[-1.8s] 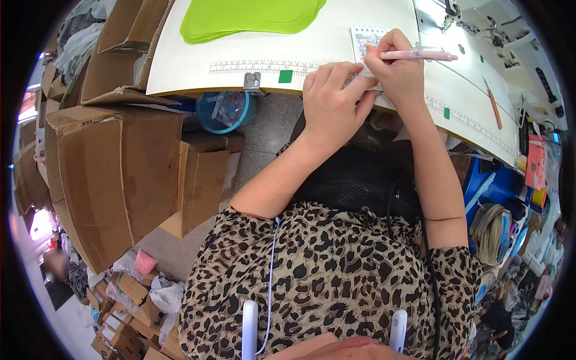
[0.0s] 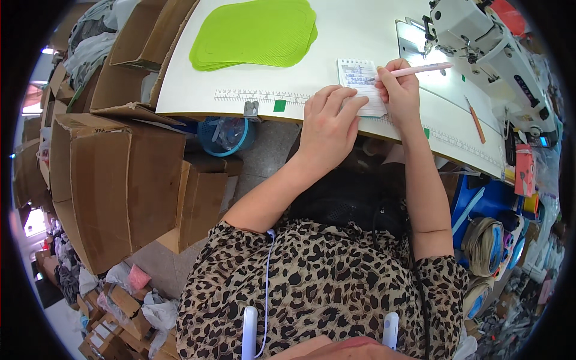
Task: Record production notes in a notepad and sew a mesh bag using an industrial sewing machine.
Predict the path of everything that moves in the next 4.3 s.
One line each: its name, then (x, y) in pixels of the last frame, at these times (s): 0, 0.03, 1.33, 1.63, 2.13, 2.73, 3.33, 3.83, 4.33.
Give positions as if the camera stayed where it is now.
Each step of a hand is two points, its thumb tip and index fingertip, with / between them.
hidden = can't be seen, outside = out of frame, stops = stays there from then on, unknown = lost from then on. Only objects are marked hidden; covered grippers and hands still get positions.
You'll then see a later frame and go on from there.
pink pen: (410, 71) (410, 72) (399, 77) (399, 78) (407, 90) (396, 84) stops
left hand: (355, 119)/(364, 103) (355, 119)/(364, 104) (355, 119)/(357, 114) (355, 119)/(357, 110) (357, 121)/(358, 113) (354, 121)/(354, 113) stops
right hand: (378, 68)/(383, 73) (379, 67)/(384, 72) (358, 73)/(368, 79) (360, 77)/(370, 82) (370, 80)/(378, 81) (358, 80)/(370, 86) stops

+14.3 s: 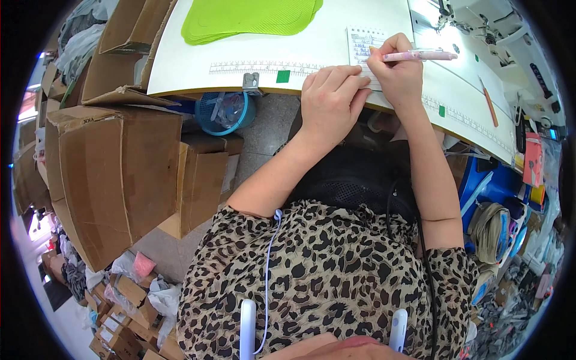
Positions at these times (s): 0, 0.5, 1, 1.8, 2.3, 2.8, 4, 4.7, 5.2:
pink pen: (413, 56) (414, 56) (413, 56) (413, 60) hidden hidden (409, 56) (415, 55) (429, 58)

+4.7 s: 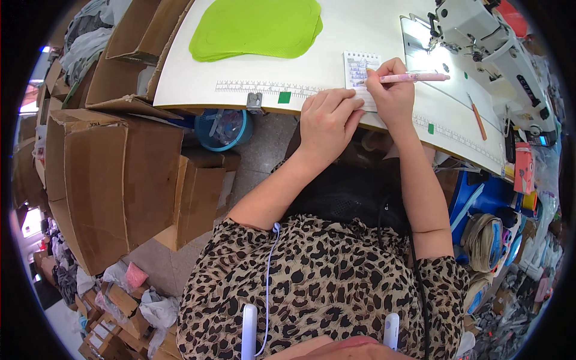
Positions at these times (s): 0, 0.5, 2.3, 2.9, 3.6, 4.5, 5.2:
pink pen: (405, 78) (418, 81) (417, 98) (408, 67) (407, 72) (401, 80) (405, 79)
right hand: (363, 73)/(378, 79) (380, 66)/(389, 73) (404, 64)/(401, 51) (372, 65)/(367, 66) (368, 69)/(381, 75) (366, 75)/(380, 79) (368, 74)/(380, 78)

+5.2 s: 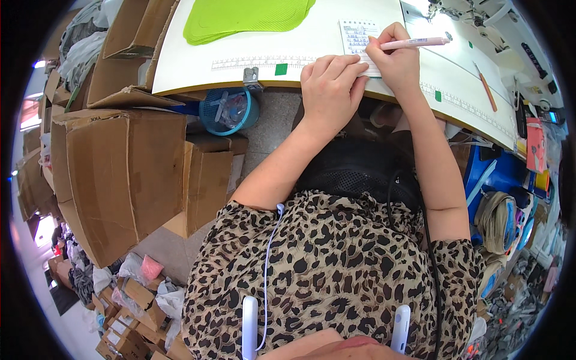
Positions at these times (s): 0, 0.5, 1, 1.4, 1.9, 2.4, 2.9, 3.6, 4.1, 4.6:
pink pen: (407, 44) (407, 43) (407, 43) (412, 43) (409, 42) (407, 42) (405, 43) (418, 44) (423, 61) (387, 94)
right hand: (367, 40)/(381, 44) (369, 39)/(382, 45) (366, 41)/(379, 45) (371, 40)/(384, 44) (367, 40)/(382, 46) (369, 40)/(384, 46) (367, 41)/(382, 47) (374, 37)/(387, 44) (397, 31)/(388, 20) (371, 93)/(370, 67)

